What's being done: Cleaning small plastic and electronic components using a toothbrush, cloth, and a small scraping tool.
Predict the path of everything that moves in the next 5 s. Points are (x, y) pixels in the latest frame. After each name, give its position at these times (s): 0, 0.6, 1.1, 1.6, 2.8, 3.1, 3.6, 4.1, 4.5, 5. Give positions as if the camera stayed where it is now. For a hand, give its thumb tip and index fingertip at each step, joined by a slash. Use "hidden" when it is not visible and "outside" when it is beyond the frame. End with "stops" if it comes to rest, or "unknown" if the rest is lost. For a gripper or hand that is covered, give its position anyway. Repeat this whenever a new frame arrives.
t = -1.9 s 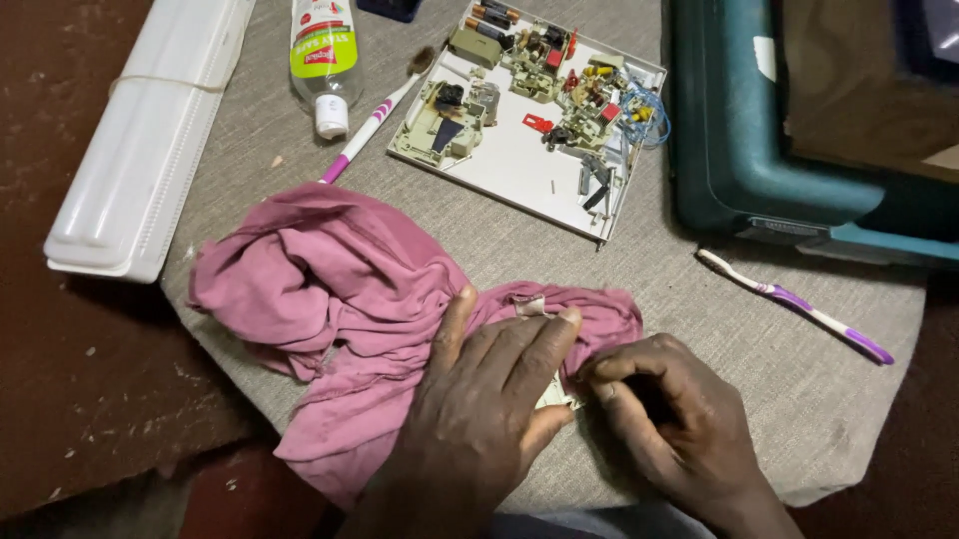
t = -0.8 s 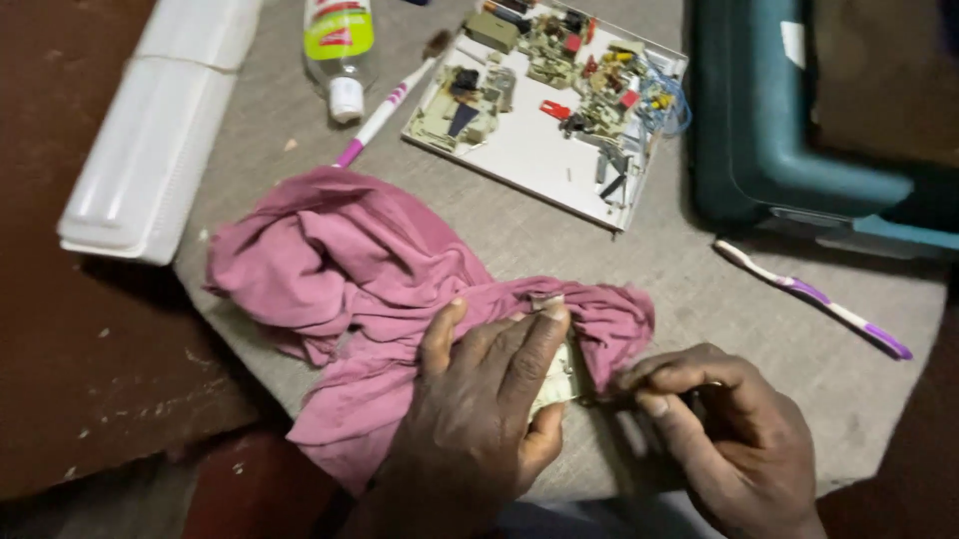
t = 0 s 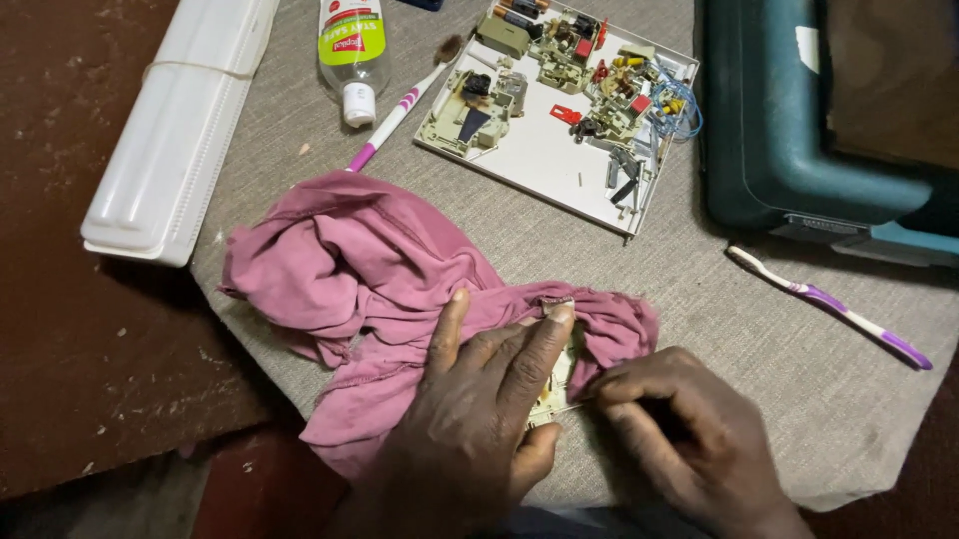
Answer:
cream plastic housing: (559, 371) (558, 377) (550, 379) (544, 399) (534, 416) (537, 408) (535, 421) stops
thin metal tweezers: (584, 403) (605, 383) hidden hidden hidden (587, 380) hidden hidden hidden hidden
right hand: (612, 412)/(600, 401) (632, 394)/(628, 381) (601, 414)/(587, 402) (574, 414)/(565, 406) (570, 391)/(560, 379) (610, 396)/(604, 383) (585, 402)/(580, 389) (577, 412)/(567, 398) (591, 412)/(587, 399) (563, 412)/(559, 392)

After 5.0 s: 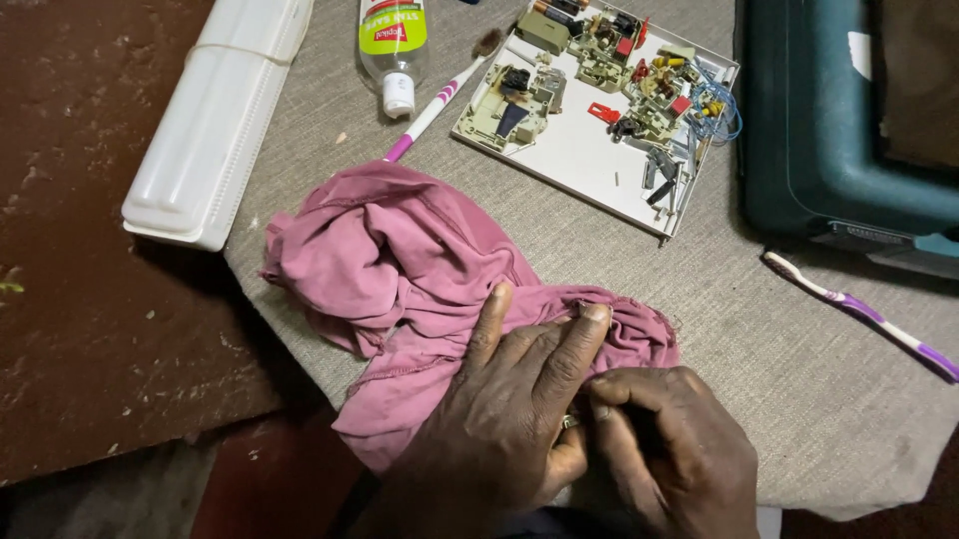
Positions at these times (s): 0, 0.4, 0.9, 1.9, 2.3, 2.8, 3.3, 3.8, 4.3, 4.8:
pink cloth: (426, 299) (426, 298) (422, 294) (449, 295) (476, 296) (448, 296) (443, 294) (445, 293) (436, 294) (429, 292)
cream plastic housing: (568, 421) (575, 413) (573, 313) (667, 410) (696, 360) (673, 363) (674, 362) (686, 375) (678, 370) (672, 366)
thin metal tweezers: hidden hidden hidden (684, 402) (724, 415) (686, 404) (681, 400) (680, 408) (677, 409) (673, 411)
left hand: (565, 415)/(596, 313) (593, 419)/(596, 314) (603, 411)/(593, 307) (674, 355)/(699, 336) (669, 389)/(695, 386) (658, 389)/(666, 383) (663, 389)/(656, 383) (655, 391)/(663, 387) (645, 395)/(658, 386) (642, 390)/(650, 380)
right hand: (602, 409)/(598, 388) (615, 420)/(621, 394) (609, 419)/(612, 392) (703, 427)/(701, 402) (716, 425)/(722, 400) (702, 430)/(706, 403) (699, 434)/(689, 403) (708, 437)/(701, 410) (676, 441)/(663, 420) (665, 435)/(657, 418)

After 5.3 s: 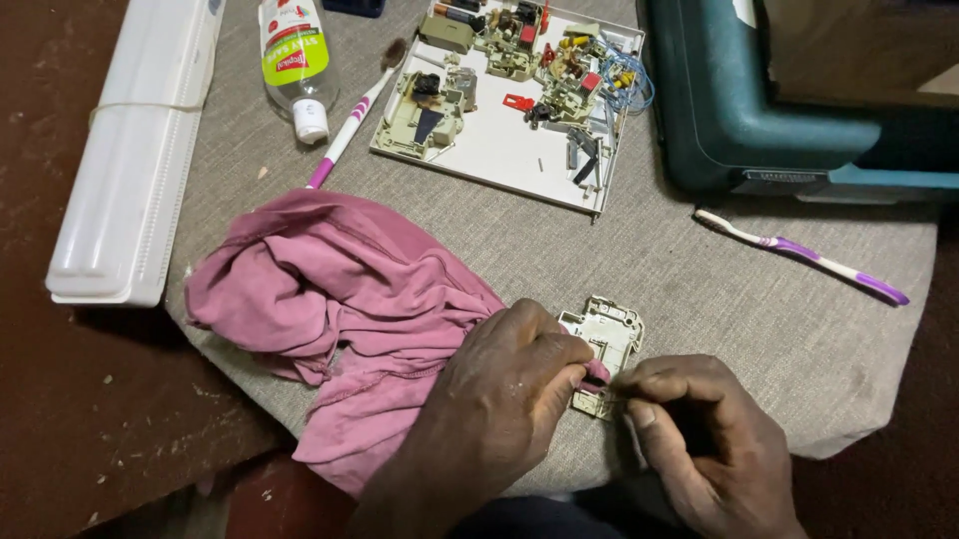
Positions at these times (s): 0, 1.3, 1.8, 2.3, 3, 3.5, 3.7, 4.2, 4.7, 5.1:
cream plastic housing: (602, 350) (611, 346) (610, 344) (611, 345) (609, 344) (606, 339) (607, 340) (610, 334) (616, 346) (622, 344)
thin metal tweezers: (617, 389) (614, 388) (608, 384) hidden hidden hidden hidden hidden (645, 388) (680, 376)
left hand: (579, 368)/(589, 361) (540, 390)/(571, 388) (536, 396)/(568, 389) (593, 391)/(584, 379) (574, 391)/(581, 364) (572, 404)/(591, 303) (570, 405)/(590, 300) (572, 403)/(592, 295) (593, 400)/(606, 339) (594, 405)/(606, 382)
right hand: (642, 411)/(644, 392) (639, 407)/(641, 392) (625, 405)/(627, 391) (627, 404)/(622, 392) (624, 401)/(615, 392) (625, 401)/(614, 389) (619, 402)/(610, 388) (618, 397)/(608, 384) (674, 394)/(671, 385) (710, 390)/(721, 380)

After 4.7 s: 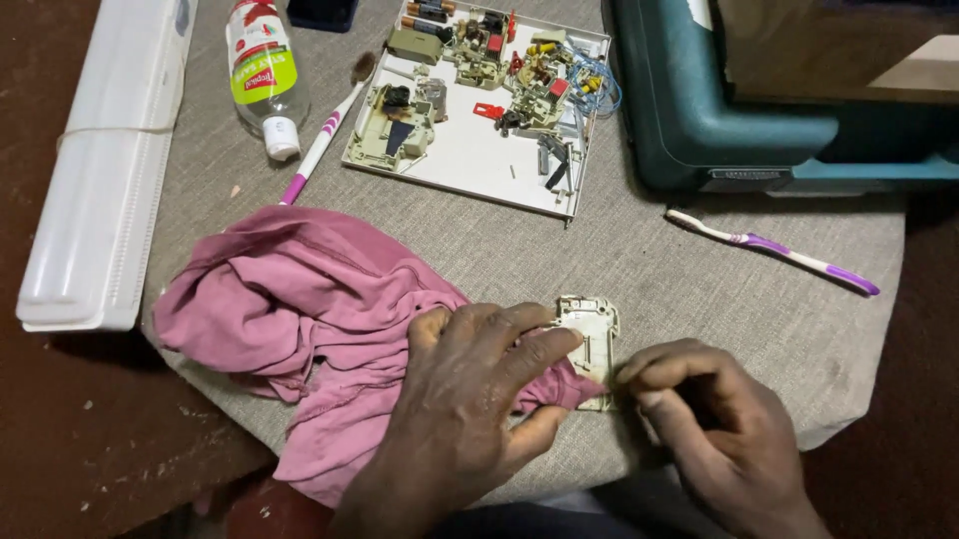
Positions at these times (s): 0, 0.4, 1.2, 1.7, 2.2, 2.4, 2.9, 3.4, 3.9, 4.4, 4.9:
thin metal tweezers: (620, 388) (655, 374) (620, 402) (603, 392) (684, 388) (670, 385) (632, 379) (633, 385) (635, 392) (632, 386) (643, 378)
left hand: (568, 401)/(577, 341) (568, 407)/(578, 384) (561, 418)/(588, 377) (582, 399)/(584, 373) (593, 394)/(593, 371) (618, 385)/(617, 370) (605, 399)/(606, 374) (616, 398)/(586, 389) (622, 393)/(591, 396) stops
right hand: (648, 392)/(645, 383) (684, 386)/(694, 377) (645, 418)/(643, 418) (631, 415)/(623, 408) (710, 396)/(718, 400) (699, 397)/(707, 398) (656, 393)/(650, 385) (646, 409)/(642, 383) (642, 402)/(643, 407) (647, 407)/(647, 410) (666, 405)/(668, 406)

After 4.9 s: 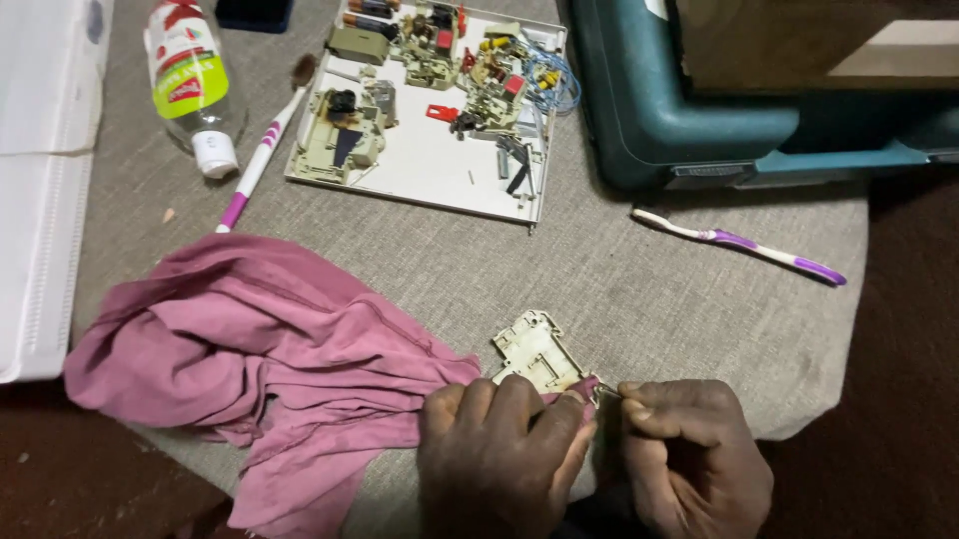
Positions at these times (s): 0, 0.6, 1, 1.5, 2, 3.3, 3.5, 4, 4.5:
pink cloth: (270, 361) (266, 358) (266, 352) (265, 349) (268, 353) (281, 350) (287, 353) stops
cream plastic housing: (541, 359) (549, 354) (555, 346) (551, 342) (554, 348) (562, 345) stops
thin metal tweezers: (611, 391) (597, 394) (589, 370) (581, 359) (594, 392) (667, 401) (603, 382) (603, 378) (636, 368)
left hand: (596, 409)/(562, 414) (586, 394)/(577, 404) (590, 404)/(533, 334) (579, 406)/(528, 317) (578, 397)/(526, 317) (604, 405)/(540, 350) stops
right hand: (636, 418)/(638, 419) (592, 413)/(600, 426) (576, 420)/(586, 407) (567, 400)/(570, 388) (592, 420)/(586, 410) (620, 401)/(655, 373) (614, 411)/(623, 377) (622, 394)/(609, 377) (657, 383)/(656, 374)

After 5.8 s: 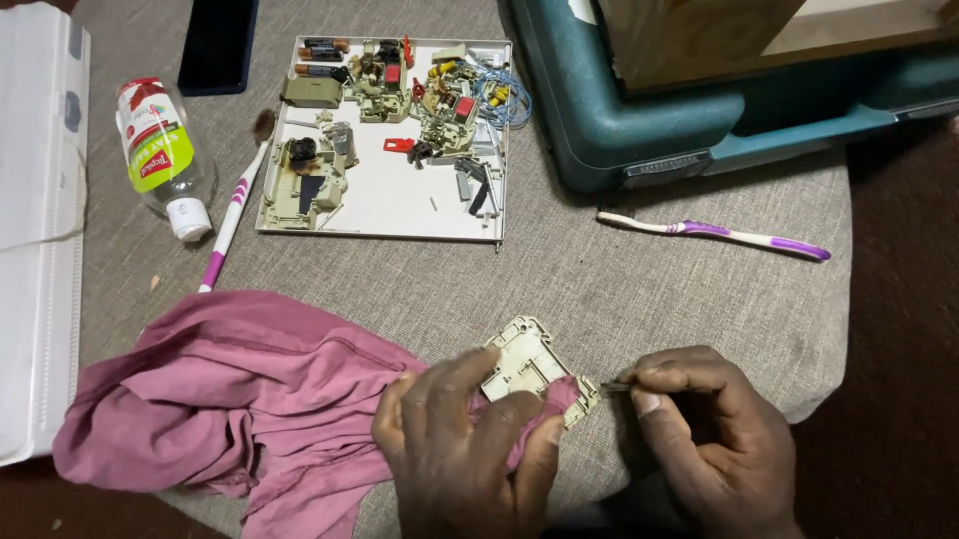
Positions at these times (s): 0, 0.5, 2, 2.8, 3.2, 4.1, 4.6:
cream plastic housing: (530, 370) (546, 366) (566, 399) (566, 399) (525, 355) (515, 345) (521, 368)
thin metal tweezers: (623, 386) (642, 382) (632, 389) (649, 388) (624, 388) (581, 380) (575, 377)
left hand: (562, 419)/(538, 409) (600, 400)/(598, 408) (532, 379)/(527, 372) (520, 448)/(551, 424) (565, 384)/(583, 387) (563, 406)/(565, 379) (569, 415)/(547, 394)
right hand: (643, 396)/(646, 387) (661, 395)/(668, 384) (650, 407)/(646, 384) (649, 400)/(652, 380) (639, 400)/(641, 379) (603, 402)/(590, 378) (597, 400)/(588, 387)

